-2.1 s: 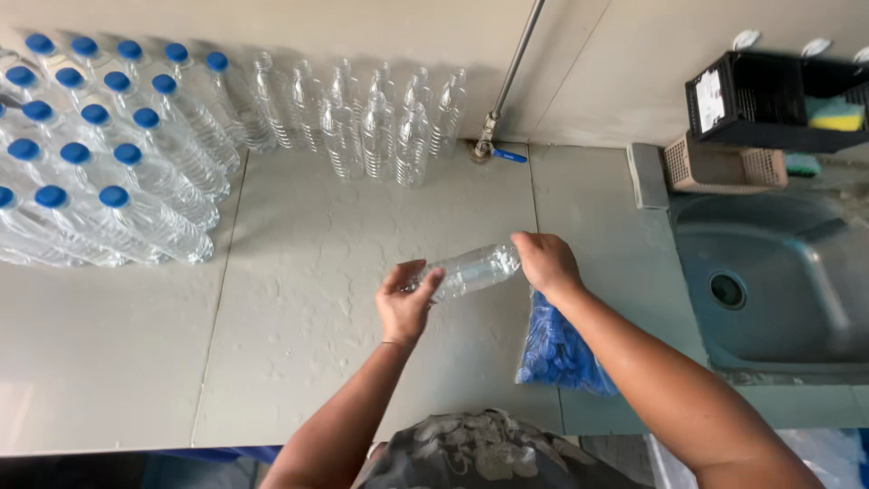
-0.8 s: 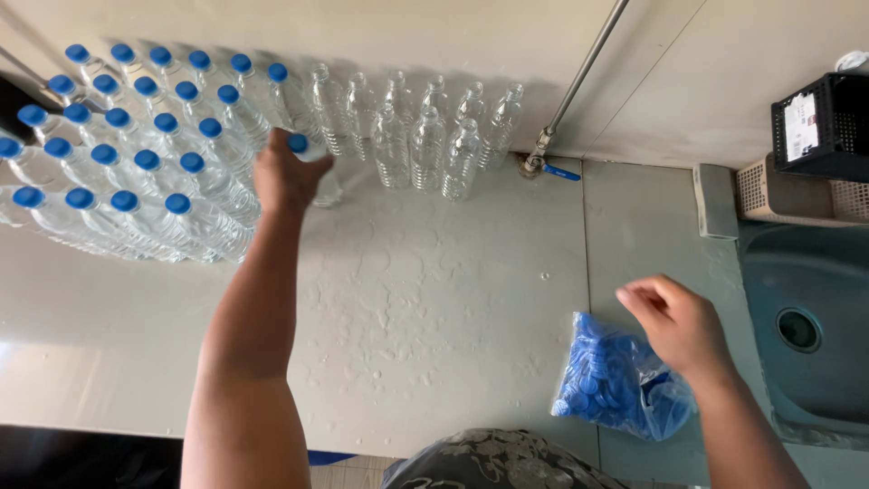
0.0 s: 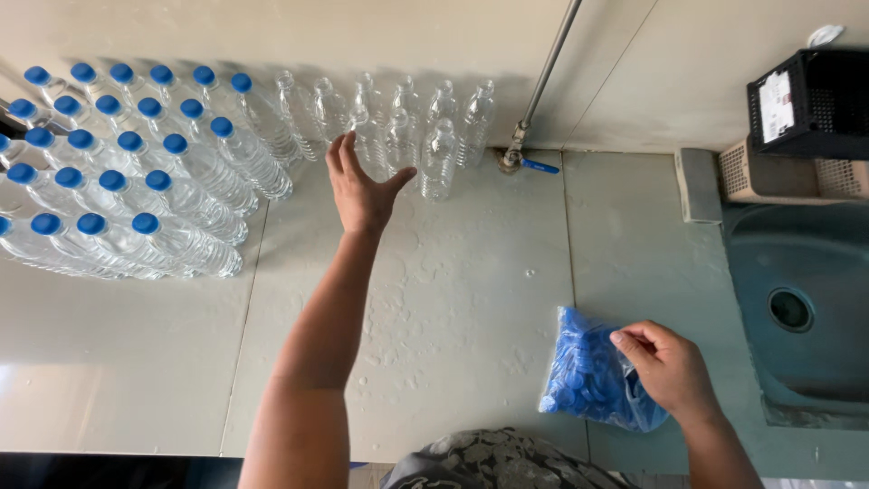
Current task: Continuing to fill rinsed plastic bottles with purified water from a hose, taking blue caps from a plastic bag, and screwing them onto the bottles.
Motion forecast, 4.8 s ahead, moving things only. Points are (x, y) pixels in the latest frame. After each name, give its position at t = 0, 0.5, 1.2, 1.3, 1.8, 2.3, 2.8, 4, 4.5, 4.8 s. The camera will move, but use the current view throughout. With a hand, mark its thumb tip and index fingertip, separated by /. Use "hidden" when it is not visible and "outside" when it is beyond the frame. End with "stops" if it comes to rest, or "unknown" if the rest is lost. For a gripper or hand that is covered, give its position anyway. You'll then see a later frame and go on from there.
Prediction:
clear plastic bottle: (364, 141) (354, 144) (498, 257) (527, 259) (540, 254) (545, 254) (542, 247) stops
blue valve handle: (539, 167) (539, 167) (545, 164) (532, 160) (530, 159) (528, 156) stops
left hand: (412, 170)/(353, 134) (393, 160)/(329, 119) (538, 269)/(514, 222) (573, 278)/(551, 235) (587, 264)/(560, 225) (587, 262)/(564, 221) (581, 257)/(560, 218) stops
right hand: (616, 339)/(615, 340) (634, 330)/(631, 336) (549, 167)/(558, 146) (538, 162)/(538, 162) (543, 156)/(541, 166) (541, 155)/(541, 164) stops

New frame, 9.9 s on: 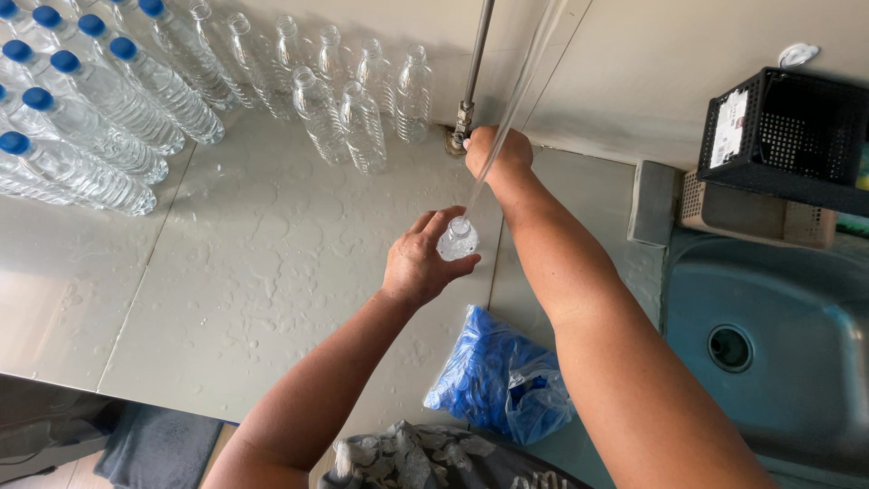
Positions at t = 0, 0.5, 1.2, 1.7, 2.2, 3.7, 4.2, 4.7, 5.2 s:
blue valve handle: (467, 139) (466, 140) (466, 139) (468, 141) (469, 143) (481, 154) stops
left hand: (476, 259)/(463, 210) (475, 260)/(460, 211) (475, 260)/(461, 211) (475, 260)/(461, 212) (476, 260)/(462, 212) (477, 268)/(462, 211) (470, 270)/(452, 211) (428, 318)/(407, 277) (413, 378)/(404, 350)
right hand: (471, 141)/(479, 153) (471, 139)/(477, 149) (471, 141)/(478, 152) (471, 146)/(477, 159) (472, 147)/(477, 161) (472, 171)/(489, 148) (598, 385)/(593, 379) (525, 393)/(529, 388) (530, 408)/(541, 393)

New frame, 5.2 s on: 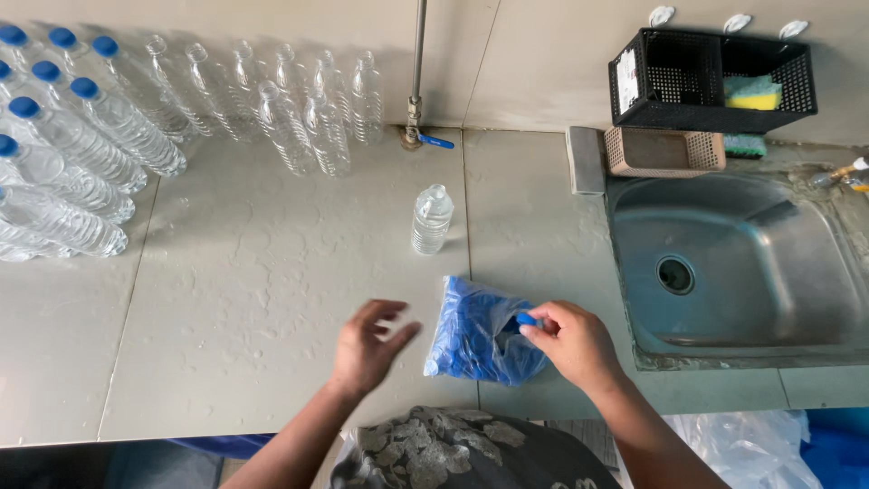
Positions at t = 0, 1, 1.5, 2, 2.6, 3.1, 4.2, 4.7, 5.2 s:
clear plastic bottle: (432, 221) (436, 217) (446, 212) (443, 203) (420, 245) (414, 234) (128, 163) (134, 166) (134, 166)
plastic bag of blue caps: (482, 334) (482, 334) (482, 334) (482, 334) (482, 334) (482, 334) (482, 334) (482, 334) (504, 326)
blue bottle cap: (527, 321) (431, 187) (423, 183) (424, 177) hidden hidden (89, 136) hidden hidden
gray rectangular sponge: (585, 160) (585, 160) (585, 160) (585, 160) (585, 160) (585, 160) (588, 154) (609, 168) (652, 276)
left hand: (422, 328)/(408, 308) (454, 240)/(418, 174) (464, 222)/(448, 187) (459, 216)/(443, 176) (377, 230)/(395, 249) (369, 239)/(369, 244) (159, 155)/(74, 140) (328, 219)/(303, 190) (520, 338)/(504, 335)
right hand: (528, 332)/(533, 318) (444, 201)/(436, 183) (436, 201)/(446, 189) (415, 178)/(446, 177) (432, 193)/(469, 205) (431, 174)/(462, 197) (567, 183)/(598, 174) (629, 174)/(603, 183) (676, 289)/(642, 275)

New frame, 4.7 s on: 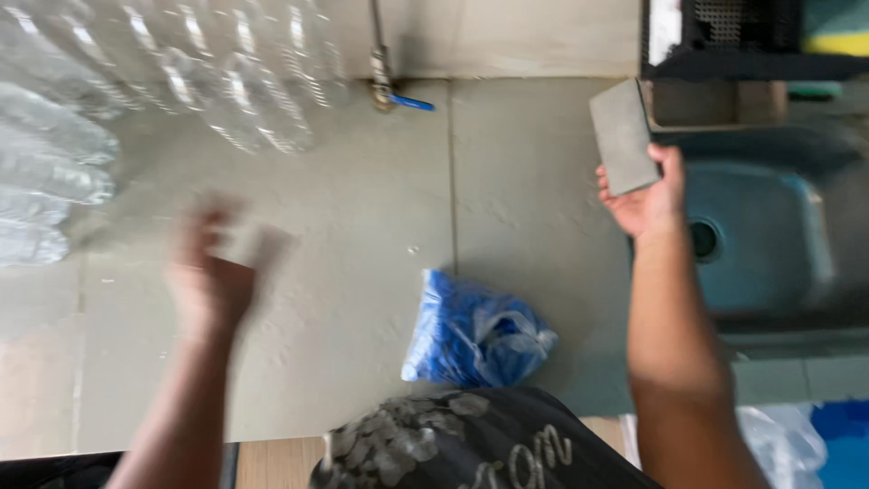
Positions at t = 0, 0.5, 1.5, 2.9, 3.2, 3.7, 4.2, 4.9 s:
plastic bag of blue caps: (472, 334) (486, 329) (288, 259) (41, 247) outside (54, 298) (214, 217) (276, 243)
gray rectangular sponge: (625, 136) (681, 285) (303, 406) (265, 215) (430, 210) (419, 186) (234, 379) (696, 332)
left hand: (265, 232)/(224, 202) (502, 355)/(485, 350) (215, 245)/(204, 245) outside outside outside (145, 212)/(143, 231) (232, 238)/(231, 255)
right hand: (650, 147)/(616, 154) (693, 298)/(653, 275) (319, 417)/(312, 369) (308, 227)/(300, 213) (449, 211)/(451, 215) (440, 204)/(442, 186) (261, 382)/(251, 365) (688, 354)/(685, 340)

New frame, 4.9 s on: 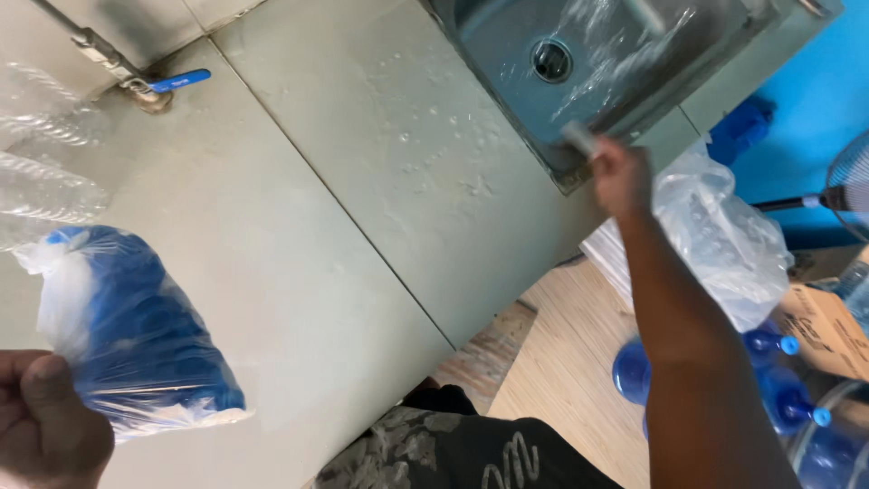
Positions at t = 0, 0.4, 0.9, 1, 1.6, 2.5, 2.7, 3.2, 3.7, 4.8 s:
plastic bag of blue caps: (133, 333) (204, 327) (193, 366) (185, 360) (130, 412) (137, 345) (191, 367) (62, 355) outside outside
gray rectangular sponge: (584, 141) (355, 372) (397, 234) (335, 368) (321, 265) (326, 265) (488, 60) (381, 161) (257, 279) (154, 258)
left hand: (44, 366)/(68, 383) (114, 342)/(122, 366) (106, 399)/(114, 414) (98, 396)/(109, 415) (6, 478)/outside (37, 391)/(69, 424) (100, 408)/(106, 418) outside outside outside
right hand: (592, 166)/(583, 157) (377, 376)/(358, 375) (440, 227)/(426, 222) (360, 360)/(340, 360) (363, 276)/(347, 259) (357, 267)/(349, 269) (485, 86)/(479, 73) (229, 390)/(192, 385) (300, 274)/(297, 274) (193, 258)/(166, 256)

